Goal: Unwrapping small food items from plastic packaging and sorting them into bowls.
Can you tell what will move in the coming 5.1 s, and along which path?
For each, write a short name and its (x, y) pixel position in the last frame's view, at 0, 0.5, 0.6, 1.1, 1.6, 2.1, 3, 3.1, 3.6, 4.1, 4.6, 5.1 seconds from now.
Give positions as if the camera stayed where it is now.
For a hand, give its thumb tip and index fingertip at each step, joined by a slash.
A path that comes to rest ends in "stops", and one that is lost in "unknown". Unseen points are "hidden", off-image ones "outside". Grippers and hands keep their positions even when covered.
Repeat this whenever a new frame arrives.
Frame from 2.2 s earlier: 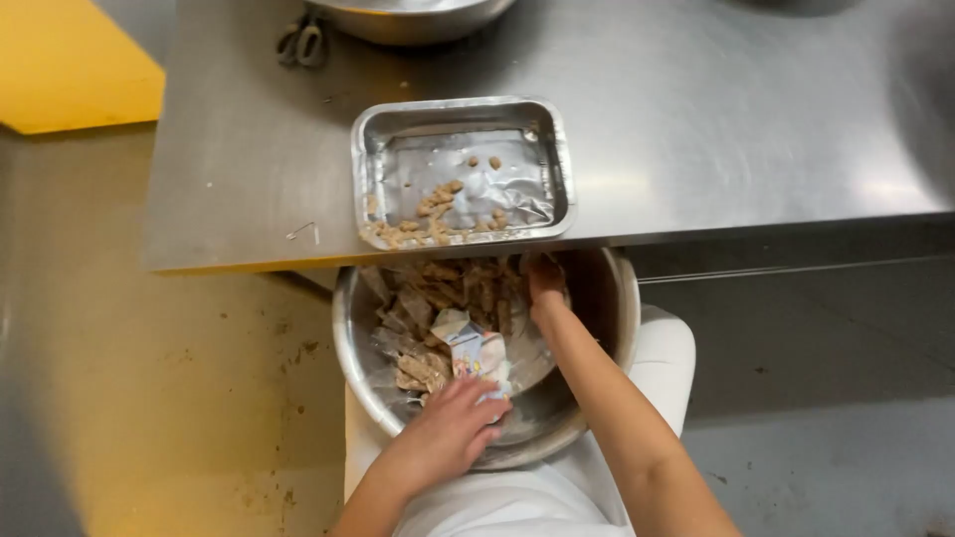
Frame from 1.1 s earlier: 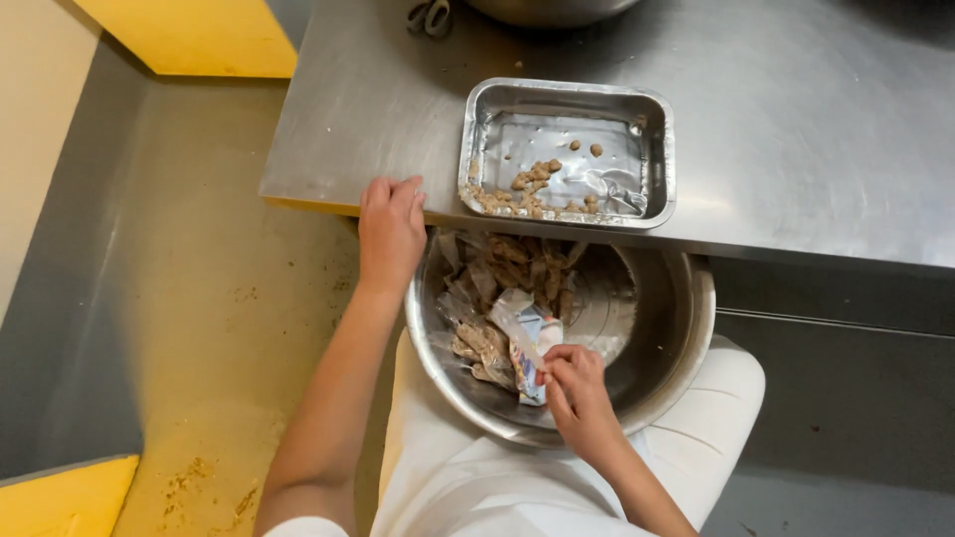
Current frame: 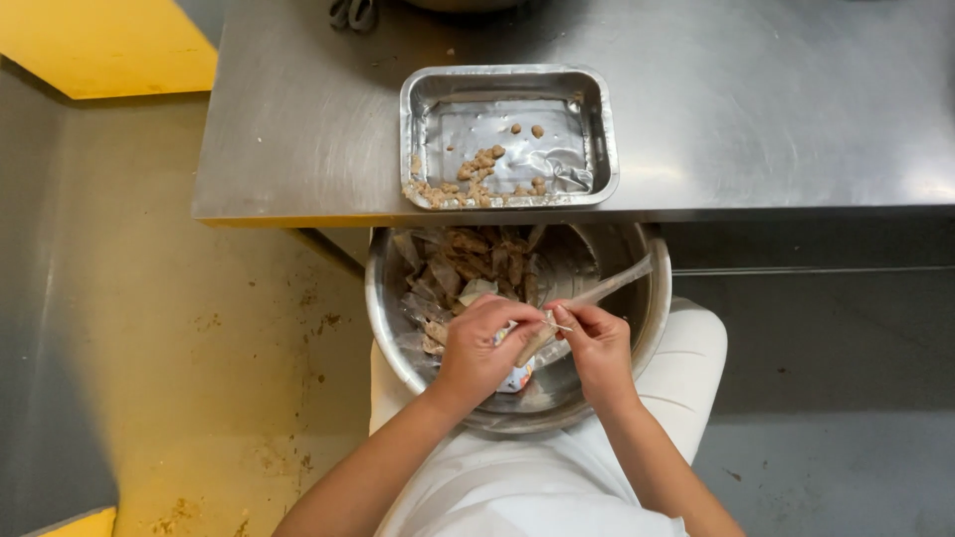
colorful patterned cloth: (513, 370) (513, 370) (513, 370) (513, 370) (513, 370) (513, 370) (513, 370) (513, 370) (513, 370) (512, 364) (505, 336) (492, 353)
small tan food roll in clear plastic: (534, 342) (550, 320) (542, 319) (551, 357) (578, 340) (514, 338) (524, 366) (527, 364) (525, 367) (542, 374) (529, 359) outside
left hand: (546, 323)/(545, 316) (388, 200)/(394, 189) (529, 315)/(551, 302) (520, 346)/(513, 336) (483, 309)/(465, 266) (514, 329)/(509, 336) (516, 368)/(517, 366) (519, 372)/(517, 371) (515, 363)/(517, 361) (526, 345)/(523, 314) (485, 308)/(478, 285) (478, 201)/(482, 128)
right hand: (554, 305)/(551, 302) (546, 332)/(533, 340) (538, 332)/(527, 344) (568, 361)/(563, 376) (587, 345)/(587, 345) (527, 321)/(522, 325) (526, 366)/(523, 358) (531, 363)/(532, 353) (532, 366)/(524, 360) (536, 346)/(526, 350) (519, 339)/(509, 343) (526, 238)/(530, 232)

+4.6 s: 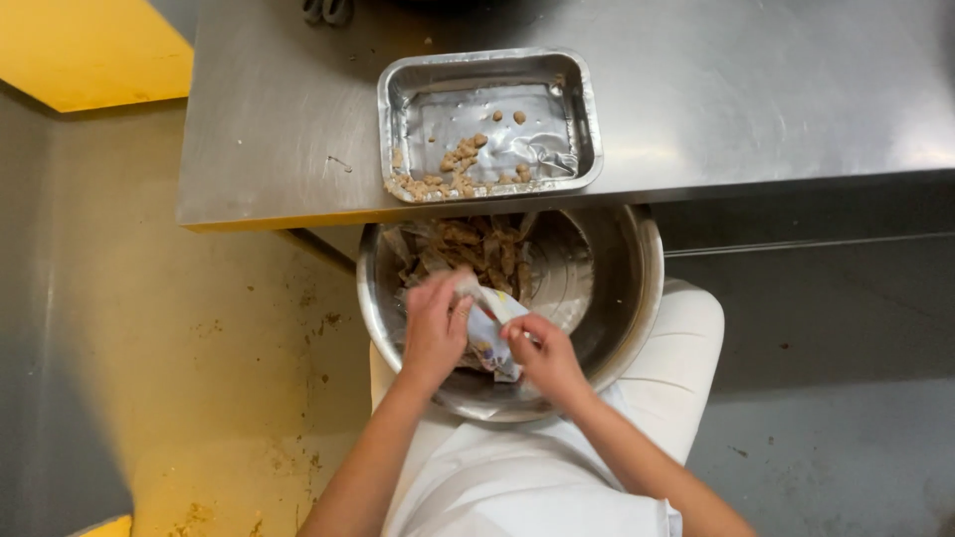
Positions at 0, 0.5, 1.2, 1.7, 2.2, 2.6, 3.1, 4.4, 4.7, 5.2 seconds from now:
colorful patterned cloth: (491, 324) (475, 340) stops
small tan food roll in clear plastic: (522, 346) outside hidden hidden hidden hidden hidden hidden hidden hidden
small tan food roll in clear plastic: hidden hidden (501, 362) (491, 348) (505, 328) (523, 304) (514, 338) (616, 318) (563, 324) (509, 357)
left hand: (473, 297)/(466, 275) (449, 187)/(446, 112) (491, 277)/(502, 306) (338, 192)/(338, 165) (457, 283)/(467, 280) (511, 316)/(506, 329) (345, 160)/(346, 141) (443, 229)/(439, 240) (506, 312)/(491, 263) (508, 328)/(514, 340)
right hand: (511, 327)/(501, 331) (518, 226)/(522, 220) (505, 349)/(487, 353) (492, 353)/(488, 368) (518, 296)/(511, 292) (525, 298)/(523, 307) (531, 302)/(519, 320) (626, 337)/(608, 339) (567, 328)/(570, 341) (522, 337)/(520, 331)

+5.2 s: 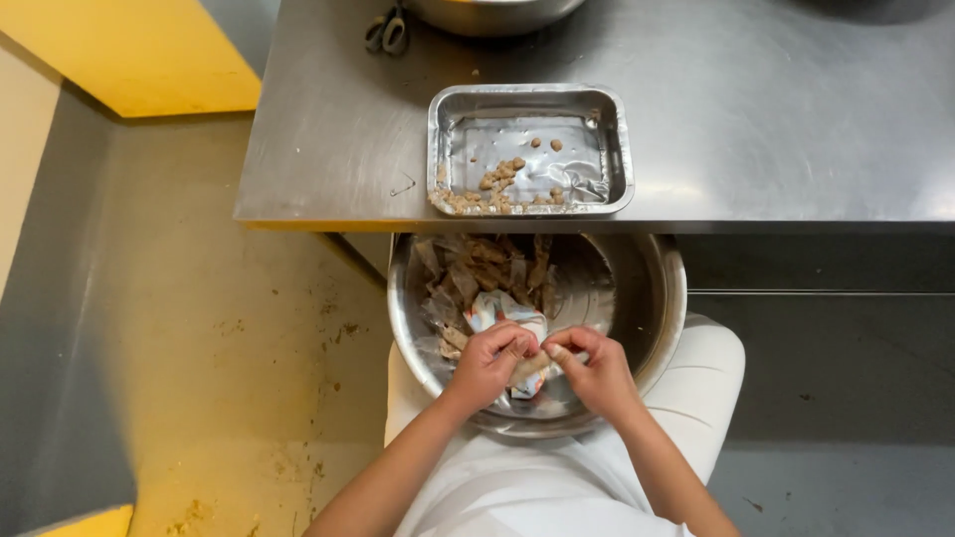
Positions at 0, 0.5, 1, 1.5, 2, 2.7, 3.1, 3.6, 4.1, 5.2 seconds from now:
colorful patterned cloth: (509, 325) (509, 325) (509, 325) (527, 357) (521, 378) (538, 347) stops
small tan food roll in clear plastic: (531, 365) (545, 367) (534, 373) (566, 374) (534, 384) outside hidden hidden hidden hidden
small tan food roll in clear plastic: hidden hidden hidden hidden hidden hidden (529, 342) (538, 374) (557, 373) (595, 324)
left hand: (533, 336)/(538, 349) (538, 371)/(536, 368) (529, 374)/(531, 373) (519, 329)/(520, 325) (523, 362)/(535, 365) (495, 185)/(504, 120) (546, 279)/(556, 285) (509, 262)/(520, 290) (546, 350)/(567, 325) (566, 334)/(552, 276)
right hand: (544, 348)/(542, 342) (547, 368)/(541, 357) (539, 377)/(535, 369) (568, 345)/(558, 343) (539, 386)/(534, 400) (532, 242)/(541, 241) (533, 303)/(521, 296) (544, 332)/(538, 343) (547, 334)/(538, 349) (596, 326)/(595, 331)

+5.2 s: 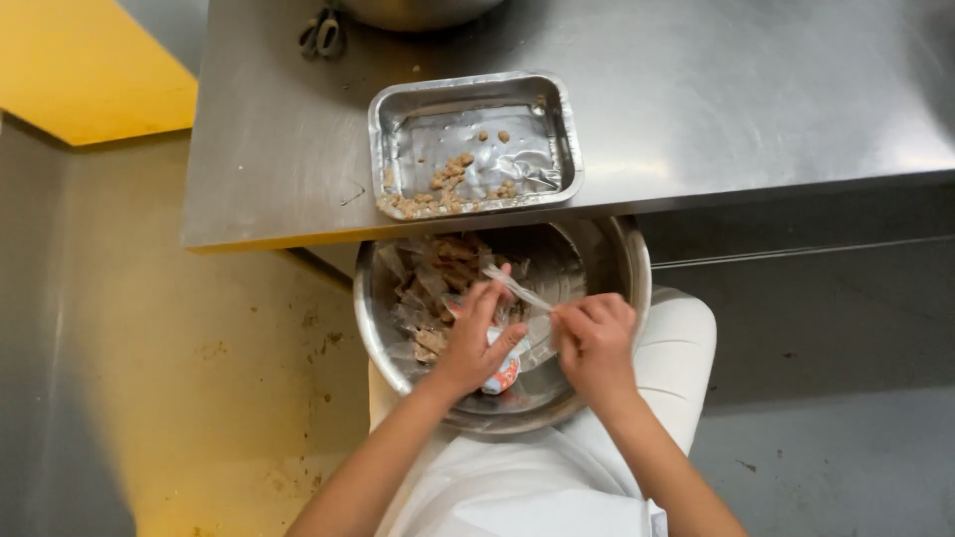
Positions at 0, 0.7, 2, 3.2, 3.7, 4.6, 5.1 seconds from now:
colorful patterned cloth: (503, 362) (503, 362) (503, 362) (503, 362) (503, 362) (476, 341) (458, 355)
small tan food roll in clear plastic: (554, 313) (506, 295) (512, 321) (517, 340) (512, 359) (511, 371) (485, 376)
left hand: (525, 327)/(506, 270) (520, 320)/(534, 343) (496, 320)/(503, 325) (506, 339)/(508, 337) (502, 352)/(504, 358) (507, 356)/(500, 339) (464, 337)/(436, 294)
right hand: (554, 316)/(554, 320) (542, 287)/(536, 291) (526, 317)/(522, 326) (522, 339)/(516, 339) (511, 354)/(519, 352) (507, 352)/(499, 359) (490, 343)/(477, 344)

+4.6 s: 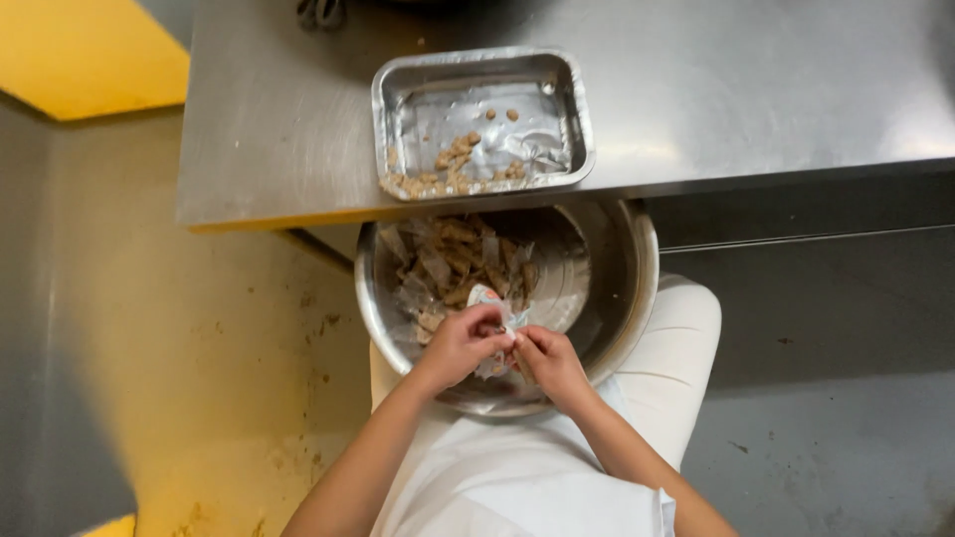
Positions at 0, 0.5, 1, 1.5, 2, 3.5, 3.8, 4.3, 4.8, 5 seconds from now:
colorful patterned cloth: (492, 325) (462, 321) stops
small tan food roll in clear plastic: (518, 355) (491, 360) hidden hidden hidden hidden hidden hidden hidden hidden
small tan food roll in clear plastic: hidden hidden hidden (527, 291) (529, 359) (659, 312) (550, 305) (525, 334) (530, 317) (535, 314)
left hand: (515, 340)/(507, 323) (471, 320)/(443, 277) (451, 238)/(459, 204) (532, 298)/(531, 291) (501, 247)/(501, 258) (496, 215)/(528, 159) (545, 301)/(557, 297) (510, 289)/(520, 312) (530, 319)/(528, 309) (533, 324)/(538, 312)
right hand: (514, 336)/(505, 343) (497, 327)/(483, 328) (484, 265)/(483, 259) (533, 272)/(528, 275) (530, 323)/(518, 331) (658, 315)/(646, 317) (557, 304)/(557, 310) (536, 299)/(532, 308) (538, 315)/(532, 313) (538, 314)/(532, 311)

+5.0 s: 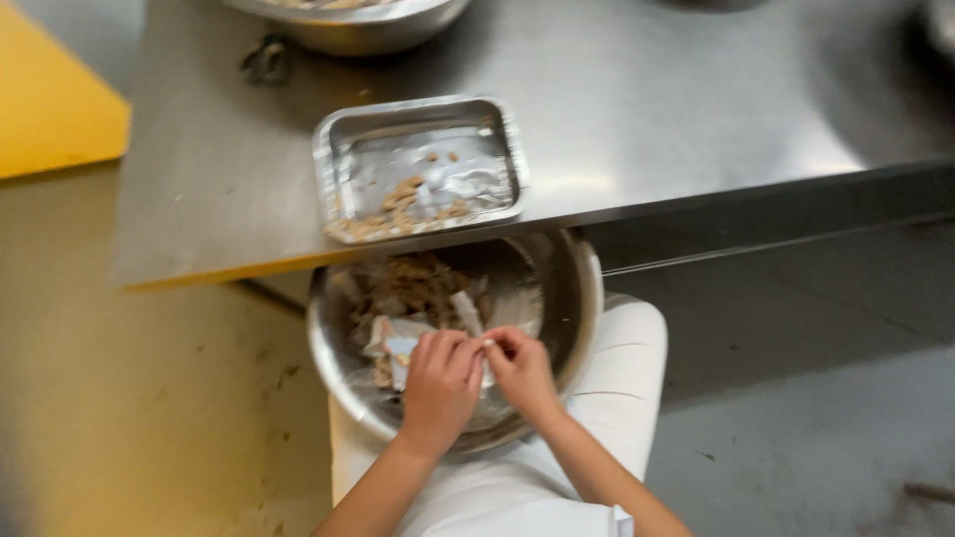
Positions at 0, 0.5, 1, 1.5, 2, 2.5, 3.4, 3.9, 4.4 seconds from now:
small tan food roll in clear plastic: (483, 345) (475, 351) (463, 362) (465, 348) (471, 362) (500, 357) (500, 360) (504, 377) (489, 394)
left hand: (480, 355)/(484, 342) (351, 288)/(355, 277) (248, 205)/(233, 202) (302, 268)/(303, 263) (416, 308)/(423, 297) (275, 224)/(256, 211) (501, 366)/(503, 350) (501, 382)/(504, 386) (485, 398)/(490, 392)
right hand: (488, 345)/(482, 342) (503, 341)/(499, 344) (486, 352)/(480, 349) (495, 338)/(491, 334) (497, 349)/(492, 346) (522, 344)/(518, 343) (510, 353)/(510, 353) (516, 371)/(508, 366) (495, 399)/(491, 398)

